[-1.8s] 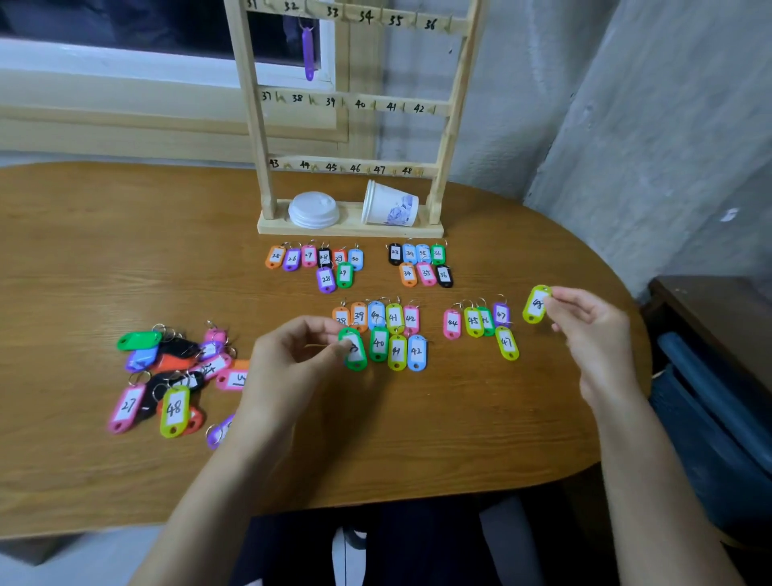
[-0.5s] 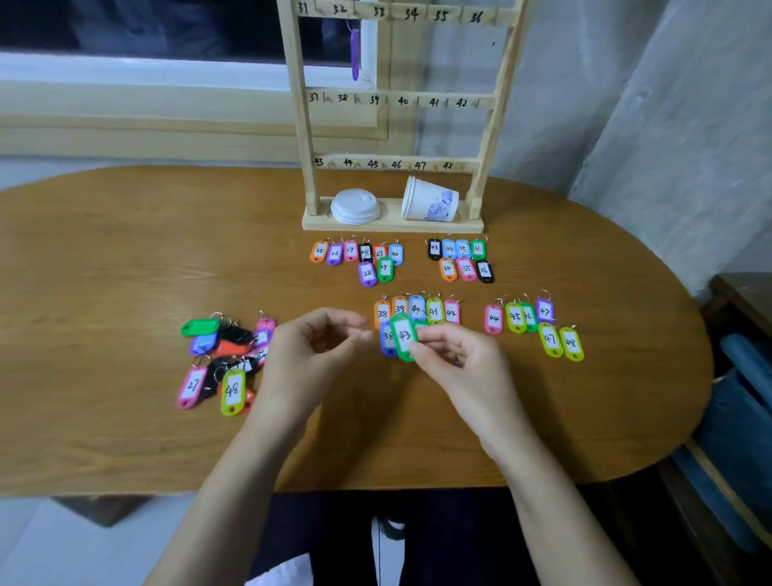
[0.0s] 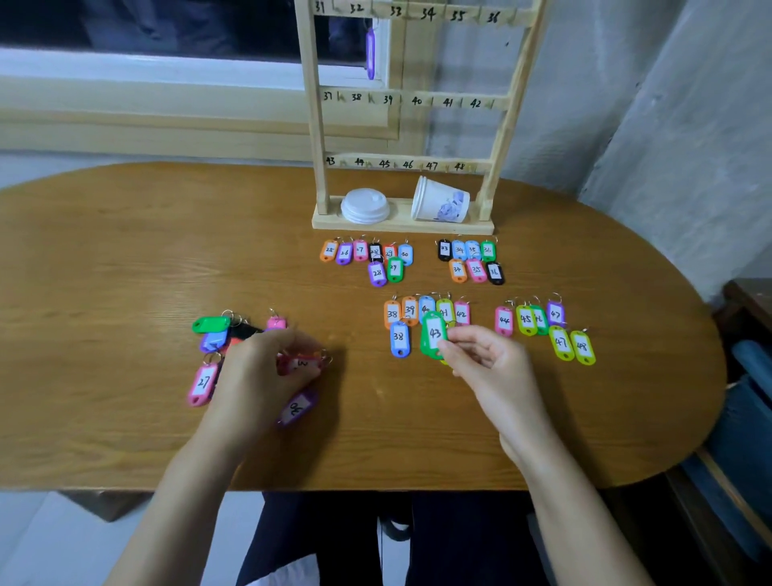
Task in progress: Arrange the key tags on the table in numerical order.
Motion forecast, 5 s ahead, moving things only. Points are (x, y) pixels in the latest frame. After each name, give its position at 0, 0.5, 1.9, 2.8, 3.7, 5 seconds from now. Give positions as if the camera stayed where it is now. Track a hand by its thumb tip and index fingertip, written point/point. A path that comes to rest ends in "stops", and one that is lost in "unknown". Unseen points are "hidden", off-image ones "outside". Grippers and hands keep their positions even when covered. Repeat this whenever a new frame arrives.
green key tag 43: (434, 335) (468, 330) (482, 317) stops
pink key tag 37: (300, 361) hidden (410, 359) (406, 342) (396, 289) (375, 310)
orange key tag 46: hidden hidden hidden (319, 353) (314, 302) (379, 313)
pink key tag 25: (287, 351) (287, 351) (287, 351) hidden hidden (268, 348)
left hand: (322, 370)/(324, 348) (340, 365)/(346, 344) (400, 352)/(397, 345) (305, 346)/(305, 328) (312, 307)/(315, 288) (285, 340)/(283, 327)
right hand: (438, 342)/(441, 332) (471, 337)/(476, 328) (426, 366)/(423, 359) (412, 353)/(411, 347) (400, 296)/(400, 291) (377, 321)/(381, 311)

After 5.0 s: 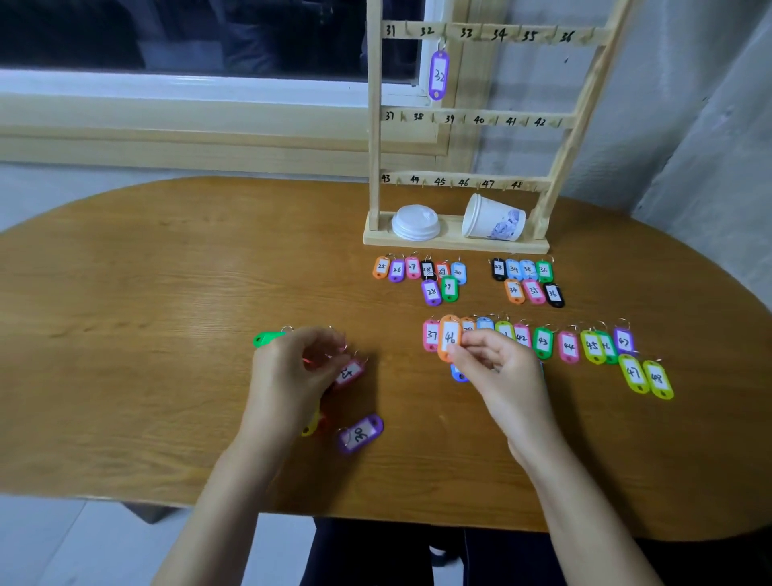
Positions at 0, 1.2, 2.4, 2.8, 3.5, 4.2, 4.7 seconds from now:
orange key tag 46: (450, 338) (505, 334) (615, 382) stops
pink key tag 25: (347, 373) (379, 345) (465, 368) (465, 368) (434, 351) (409, 288) (379, 285)
black key tag 39: (317, 348) (317, 348) (317, 348) (317, 348) (306, 348) (321, 294) (312, 281)
left hand: (347, 360)/(347, 347) (398, 344)/(399, 338) (458, 359)/(462, 348) (451, 360)/(454, 351) (317, 350)/(319, 329) (322, 289)/(327, 278) (313, 282)/(311, 263)
right hand: (444, 345)/(451, 336) (505, 341)/(510, 335) (632, 365)/(638, 358) (478, 379)/(472, 369) (435, 357)/(435, 348) (410, 293)/(409, 290) (381, 282)/(385, 271)

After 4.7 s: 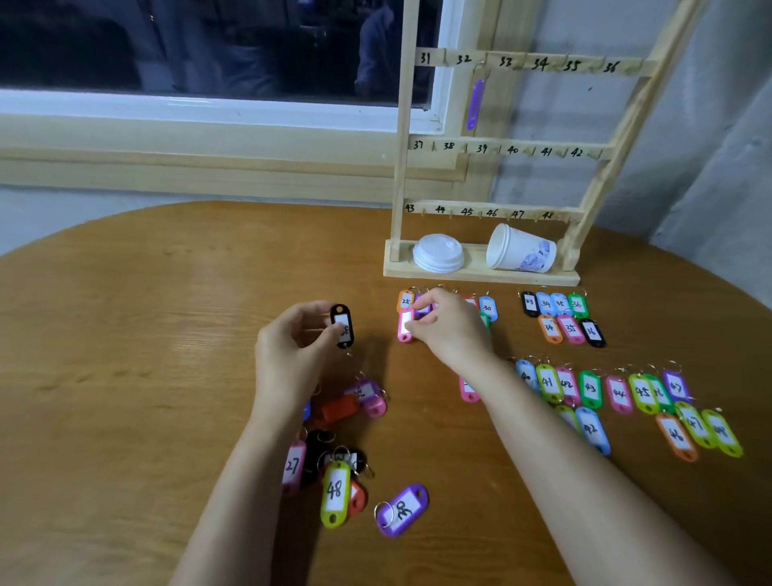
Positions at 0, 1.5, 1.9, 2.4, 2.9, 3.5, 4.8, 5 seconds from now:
black key tag 39: (341, 326) (418, 324) (456, 334) (536, 337) (541, 362) (540, 393) (519, 419) (519, 419)
red key tag 37: (337, 408) (337, 408) (338, 404) hidden hidden (375, 375) (484, 379) (498, 368)
left hand: (340, 326)/(338, 304) (358, 361)/(358, 348) (358, 415)/(360, 389) (338, 370)/(347, 347) (371, 399)/(356, 389) (382, 376)/(383, 360) (369, 380)/(369, 367) (369, 386)/(368, 371)
right hand: (408, 320)/(413, 309) (427, 313)/(429, 299) (461, 323)/(469, 313) (544, 327)/(546, 312) (548, 351)/(550, 337) (543, 380)/(536, 367) (491, 388)/(493, 383) (504, 376)/(503, 365)

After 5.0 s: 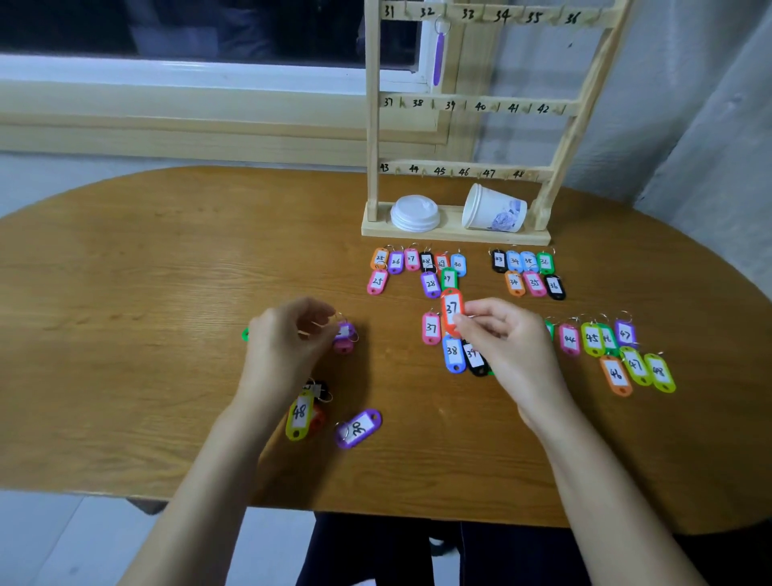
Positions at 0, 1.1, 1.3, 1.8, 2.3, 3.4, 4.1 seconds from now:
red key tag 37: (452, 312) (437, 358) stops
purple key tag 31: (343, 331) (363, 330) (389, 335) (453, 313) (479, 303) (473, 265) (473, 266)
pink key tag 26: (344, 346) hidden hidden (342, 329) (368, 314) (397, 261) (405, 253)
left hand: (335, 327)/(333, 314) (358, 335)/(360, 325) (380, 338)/(381, 326) (355, 330)/(346, 318) (379, 320)/(378, 317) (391, 270)/(392, 256) (400, 276)/(396, 266)
right hand: (453, 317)/(454, 307) (431, 341)/(443, 319) (401, 347)/(401, 338) (452, 325)/(454, 323) (481, 314)/(480, 315) (480, 256)/(480, 253) (428, 273)/(422, 268)

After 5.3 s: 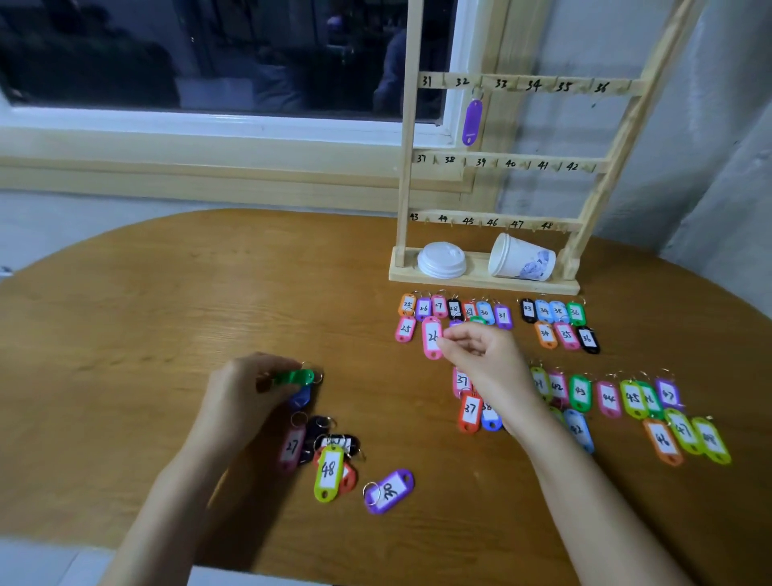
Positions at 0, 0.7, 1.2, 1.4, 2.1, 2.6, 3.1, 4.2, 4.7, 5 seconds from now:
green key tag 33: (293, 378) (342, 360) (338, 348) (346, 349) (371, 343) (400, 331) (501, 334) (536, 309) (530, 333) (530, 333)
blue key tag 45: (300, 395) (300, 395) (300, 395) (300, 395) (300, 395) (331, 371) (351, 356) (428, 341) (431, 339) (458, 353)
left hand: (295, 391)/(300, 368) (346, 345)/(343, 342) (329, 342)/(329, 329) (336, 341)/(337, 332) (357, 354)/(353, 346) (354, 382)/(341, 357) (351, 358)/(354, 347) (420, 340)/(425, 323) (417, 338)/(421, 324) (438, 347)/(442, 332)
right hand: (437, 341)/(435, 337) (435, 317)/(435, 311) (413, 325)/(412, 325) (377, 352)/(374, 345) (383, 341)/(384, 333) (412, 326)/(412, 319) (512, 326)/(515, 316) (539, 300)/(536, 293) (539, 300)/(539, 298) (476, 364)/(469, 356)

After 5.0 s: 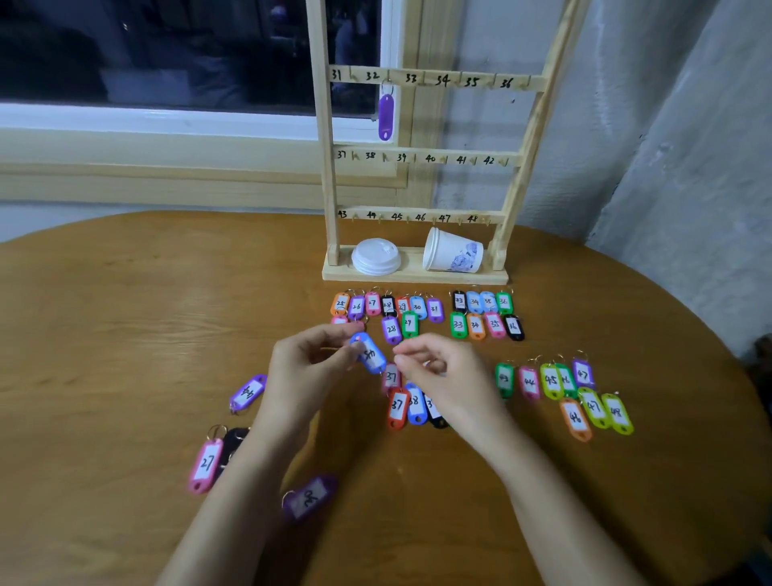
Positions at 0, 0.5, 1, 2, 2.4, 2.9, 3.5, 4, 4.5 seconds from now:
blue key tag 45: (369, 353) (364, 367) (368, 367) (478, 377) (558, 406) (553, 422) (559, 426) (572, 436) (572, 436)
purple key tag 44: (247, 393) (254, 388) (261, 383) (393, 376) (436, 388) (442, 401) (422, 419) (429, 422) (404, 419)
left hand: (359, 346)/(362, 331) (267, 371)/(273, 353) (267, 384)/(272, 364) (394, 377)/(392, 376) (430, 384)/(433, 371) (440, 394)/(440, 365) (417, 422)/(414, 400) (417, 417)/(416, 404) (389, 418)/(387, 416)
right hand: (397, 360)/(390, 354) (377, 367)/(369, 359) (376, 367)/(372, 364) (485, 374)/(483, 364) (562, 390)/(555, 377) (560, 397)/(555, 377) (545, 430)/(544, 415) (485, 431)/(474, 420) (428, 427)/(424, 413)

